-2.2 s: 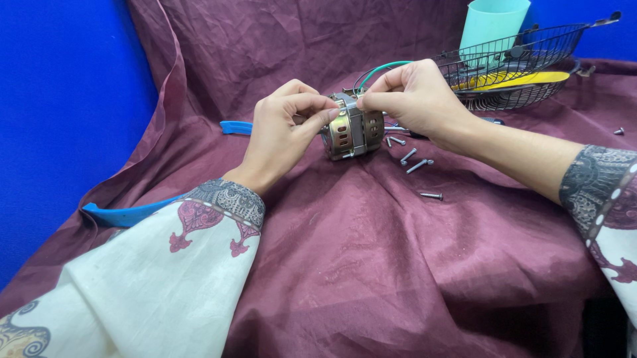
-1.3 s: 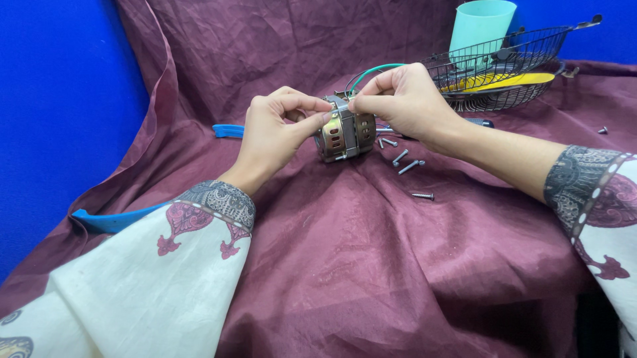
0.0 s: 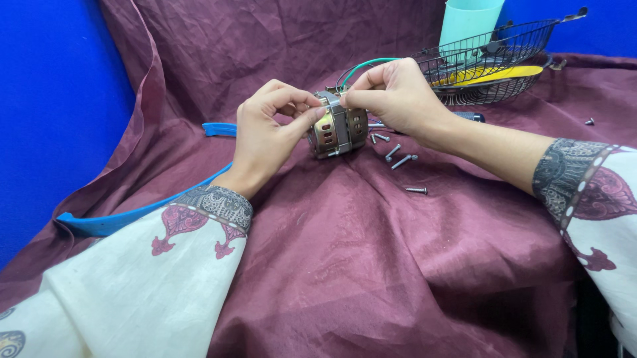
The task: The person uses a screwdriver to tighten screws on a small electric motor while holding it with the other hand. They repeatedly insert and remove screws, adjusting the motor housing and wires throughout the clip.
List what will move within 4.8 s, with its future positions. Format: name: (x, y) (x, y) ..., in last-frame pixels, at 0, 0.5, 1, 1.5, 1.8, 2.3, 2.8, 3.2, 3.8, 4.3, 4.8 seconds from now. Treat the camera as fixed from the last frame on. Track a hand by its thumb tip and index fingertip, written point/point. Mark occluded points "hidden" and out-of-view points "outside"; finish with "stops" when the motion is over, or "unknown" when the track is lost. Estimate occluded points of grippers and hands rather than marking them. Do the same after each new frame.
left hand: (318, 109)/(316, 100) (323, 106)/(318, 100) (313, 102)/(319, 100) (319, 113)/(319, 100) (320, 113)/(316, 98) (320, 110)/(317, 101) (317, 99)/(316, 95) (329, 122)/(317, 103) (313, 113)/(309, 108) (320, 114)/(311, 105) (320, 109)/(312, 106)

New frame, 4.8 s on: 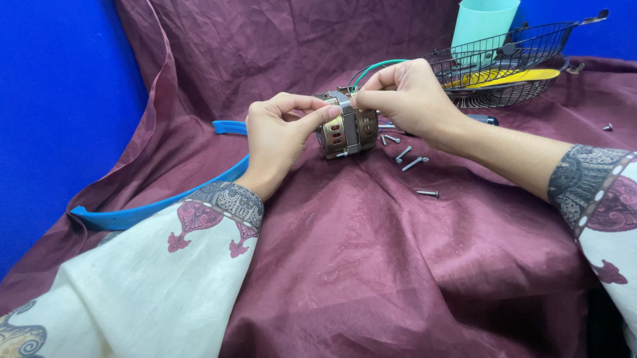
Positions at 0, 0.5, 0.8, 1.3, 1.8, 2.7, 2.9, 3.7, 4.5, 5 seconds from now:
small metal electric motor: (347, 125) (347, 125) (347, 125) (347, 125) (346, 124) (335, 125) (335, 126) (333, 127) stops
left hand: (333, 110)/(325, 106) (327, 111)/(326, 104) (328, 109)/(326, 101) (326, 109)/(328, 98) (324, 111)/(327, 101) (322, 150)/(371, 105) (332, 146)/(366, 109) (356, 135)/(334, 90) (353, 137)/(336, 104) (353, 133)/(330, 98)
right hand: (357, 102)/(360, 106) (357, 102)/(360, 106) (357, 101)/(359, 107) (356, 101)/(358, 107) (356, 101)/(358, 107) (367, 157)/(372, 150) (374, 167)/(374, 163) (357, 98)/(359, 83) (352, 109)/(352, 91) (354, 100)/(350, 94)

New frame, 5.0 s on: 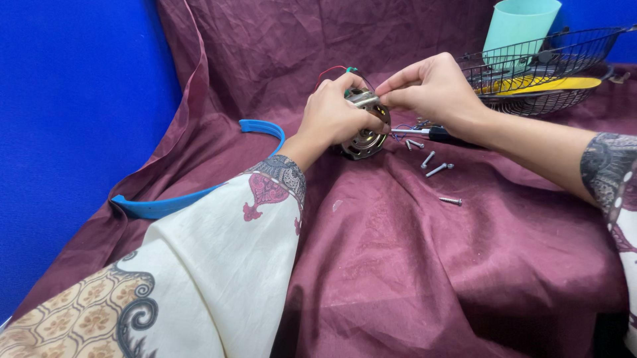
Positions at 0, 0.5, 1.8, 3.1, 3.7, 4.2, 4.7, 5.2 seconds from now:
left hand: (384, 131)/(362, 96) (386, 129)/(364, 89) (382, 133)/(368, 84) (376, 135)/(362, 91) stops
right hand: (387, 98)/(382, 92) (383, 97)/(377, 90) (381, 99)/(380, 94) (382, 96)/(376, 94) (377, 103)/(384, 110) (379, 98)/(385, 101) (381, 99)/(380, 105) (379, 96)/(376, 105)

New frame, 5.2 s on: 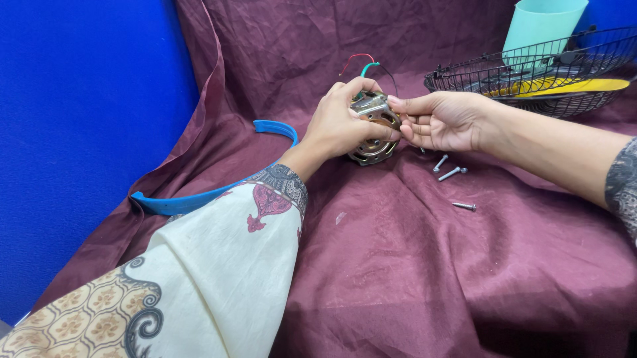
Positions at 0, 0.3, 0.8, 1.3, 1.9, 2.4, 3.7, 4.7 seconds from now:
small metal electric motor: (371, 129) (372, 130) (371, 128) (372, 129) (374, 126) (375, 127) (384, 125) (381, 121)
black-handled screwdriver: (454, 136) (454, 136) (454, 136) (454, 136) (454, 136) (454, 136) (499, 88) (490, 89)
left hand: (392, 138)/(377, 95) (388, 137)/(378, 94) (393, 139)/(378, 94) (395, 139)/(379, 93) (395, 138)/(382, 88) (394, 139)/(382, 94) (392, 134)/(383, 94) (391, 123)/(382, 90)
right hand: (396, 100)/(393, 109) (393, 98)/(391, 109) (399, 95)/(393, 106) (386, 93)/(387, 107) (398, 86)/(396, 103) (413, 107)/(403, 109) (515, 101)/(487, 85) (493, 108)/(471, 88)

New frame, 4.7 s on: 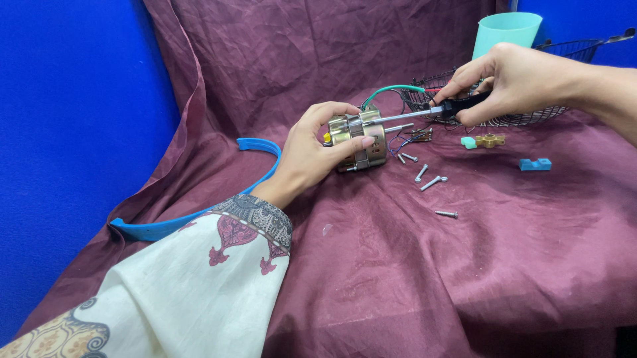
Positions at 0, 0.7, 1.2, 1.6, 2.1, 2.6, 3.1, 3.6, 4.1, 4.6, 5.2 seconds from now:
black-handled screwdriver: (453, 107) (453, 108) (453, 108) (451, 110) (452, 111) (453, 111) (452, 114) (447, 102) (428, 99) (452, 99) (440, 57)
left hand: (365, 142)/(355, 112) (342, 130)/(343, 123) (342, 129)/(343, 127) (342, 129)/(343, 127) (342, 130)/(344, 128) (343, 130)/(344, 128) (341, 128)/(343, 127) (339, 129)/(341, 127) (343, 131)/(346, 128) (368, 106)/(364, 69) (361, 90)/(359, 82)
right hand: (459, 123)/(438, 105) (460, 122)/(438, 103) (460, 123)/(436, 104) (459, 124)/(437, 106) (461, 125)/(439, 107) (459, 125)/(439, 107) (461, 126)/(440, 110) (457, 114)/(442, 91) (430, 109)/(418, 92) (461, 109)/(459, 101) (478, 38)/(480, 37)

